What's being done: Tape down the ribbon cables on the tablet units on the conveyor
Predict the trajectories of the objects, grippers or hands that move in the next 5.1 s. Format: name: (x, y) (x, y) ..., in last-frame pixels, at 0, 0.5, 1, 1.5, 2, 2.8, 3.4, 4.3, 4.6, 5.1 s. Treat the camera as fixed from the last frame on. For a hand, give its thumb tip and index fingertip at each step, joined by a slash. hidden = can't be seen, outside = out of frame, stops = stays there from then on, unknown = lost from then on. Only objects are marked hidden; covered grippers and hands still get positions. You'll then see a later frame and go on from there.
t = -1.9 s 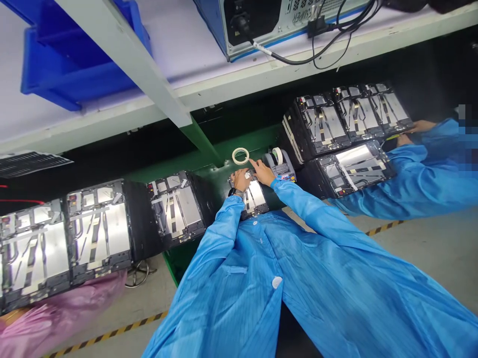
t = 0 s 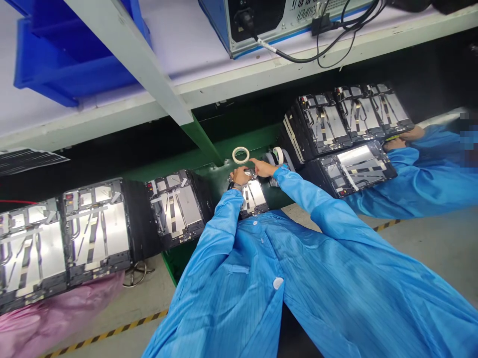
left hand: (252, 177)/(249, 169) (252, 177)/(248, 170) (253, 177)/(249, 170) (253, 176)/(248, 170) (253, 177)/(248, 170) (245, 165)/(240, 162) (232, 191)/(230, 187) (235, 186)/(233, 183) stops

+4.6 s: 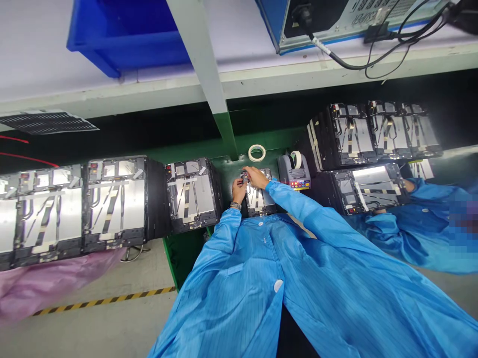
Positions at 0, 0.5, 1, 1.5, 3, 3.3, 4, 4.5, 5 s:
left hand: (246, 181)/(244, 180) (246, 181)/(243, 180) (246, 181)/(242, 179) (245, 183)/(244, 177) (246, 181)/(246, 176) (246, 182)/(247, 177) (246, 181)/(248, 177) (248, 179)/(248, 177) (260, 192)/(248, 184)
right hand: (252, 178)/(242, 169) (253, 179)/(244, 171) (250, 184)/(250, 179) (250, 184)/(249, 180) (251, 183)/(249, 181) (251, 183)/(249, 181) (253, 189)/(250, 184) (257, 187)/(252, 182) (269, 199)/(271, 190)

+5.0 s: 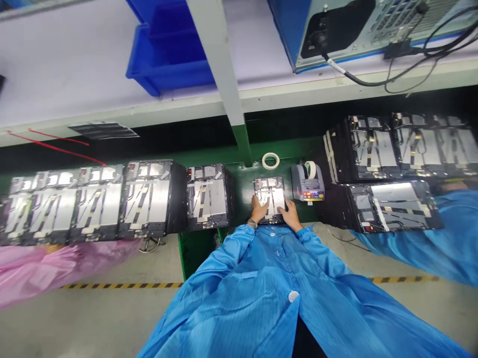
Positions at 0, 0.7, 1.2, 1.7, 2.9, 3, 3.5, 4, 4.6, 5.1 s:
opened tablet with silver battery: (270, 199) (206, 196) (206, 196) (200, 195) stops
small strip of white tape: hidden hidden hidden hidden (310, 205) (312, 204) (310, 208) (295, 191) (279, 173) (273, 173)
left hand: (270, 199)/(259, 190) (202, 193)/(184, 184) (188, 212)/(181, 206) (228, 224)/(230, 222) (256, 200)/(255, 198) (256, 197)/(255, 194) (272, 183)/(270, 177) (276, 187)/(273, 178) (271, 190)/(272, 181) (272, 191)/(274, 183)
right hand: (279, 206)/(282, 198) (227, 214)/(225, 193) (230, 202)/(231, 186) (231, 208)/(232, 195) (309, 205)/(311, 206) (309, 205)/(312, 205) (304, 207)/(309, 209) (282, 198)/(289, 187) (274, 188)/(280, 175) (273, 190)/(275, 173)

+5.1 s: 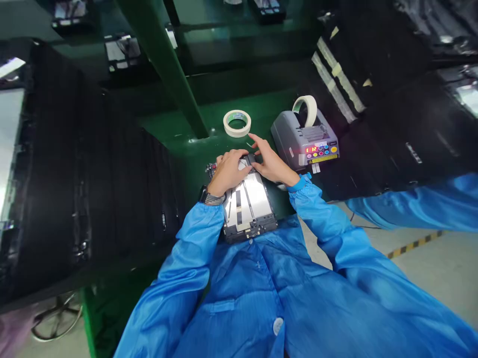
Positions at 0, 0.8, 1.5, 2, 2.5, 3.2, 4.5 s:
small strip of white tape: (246, 132) (253, 131) hidden hidden (255, 130) (232, 146) (216, 144)
small strip of white tape: hidden (256, 160) (252, 166) (250, 169) (251, 167) hidden hidden
left hand: (250, 167)/(250, 154) (248, 166)/(248, 152) (247, 166)/(246, 149) (247, 166)/(247, 148) (247, 165)/(246, 148) (209, 166)/(205, 152) (217, 175)/(209, 169)
right hand: (251, 165)/(249, 134) (257, 158)/(253, 135) (250, 167)/(243, 145) (250, 170)/(243, 144) (249, 165)/(254, 135) (242, 173)/(237, 150) (225, 171)/(216, 155)

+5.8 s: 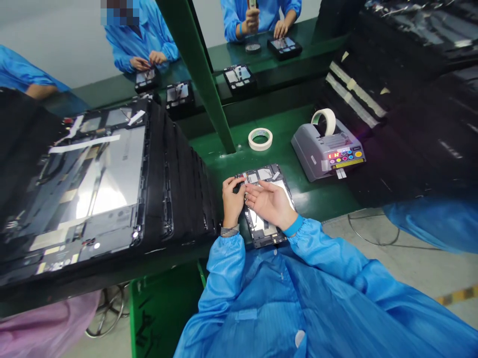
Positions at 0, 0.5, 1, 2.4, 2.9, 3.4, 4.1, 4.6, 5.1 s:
opened tablet with silver battery: (267, 206) (267, 206) (267, 206) (270, 207) (287, 194) (71, 151) (74, 178) stops
small strip of white tape: (339, 174) (339, 174) (339, 174) hidden (337, 189) (338, 182) (339, 169) (307, 169) (292, 169)
left hand: (243, 186)/(246, 180) (243, 185)/(246, 180) (245, 182)/(245, 178) (271, 244)/(252, 224) (284, 248)/(258, 217) outside (210, 252)/(192, 243) (251, 184)/(241, 173) (280, 185)/(271, 172)
right hand: (259, 182)/(250, 183) (259, 195)/(248, 187) (264, 186)/(255, 180) (299, 219)/(305, 207) (319, 221)/(328, 192) (57, 255)/(122, 94) (323, 194)/(335, 175) (291, 217)/(298, 198) (291, 187)/(294, 174)

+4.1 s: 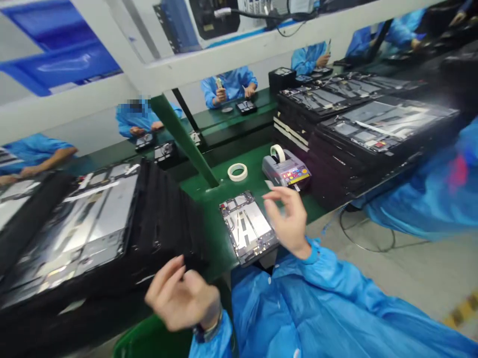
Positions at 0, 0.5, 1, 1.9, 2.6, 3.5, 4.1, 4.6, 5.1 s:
small strip of white tape: (269, 184) (263, 188) (260, 191) (245, 186) (248, 186) (243, 183) (249, 202) (250, 207) (250, 206)
left hand: (190, 265)/(175, 258) (233, 209)/(224, 202) (256, 205)/(248, 196) (253, 206)/(248, 198) (249, 205)/(248, 198) (247, 206)/(246, 201) (246, 207)/(246, 198) stops
right hand: (267, 203)/(272, 188) (268, 231)/(271, 214) (263, 205)/(264, 194) (249, 203)/(249, 189) (250, 202)/(251, 189) (251, 205)/(245, 186) (248, 203)/(252, 199) (235, 203)/(242, 197) (240, 205)/(247, 200)

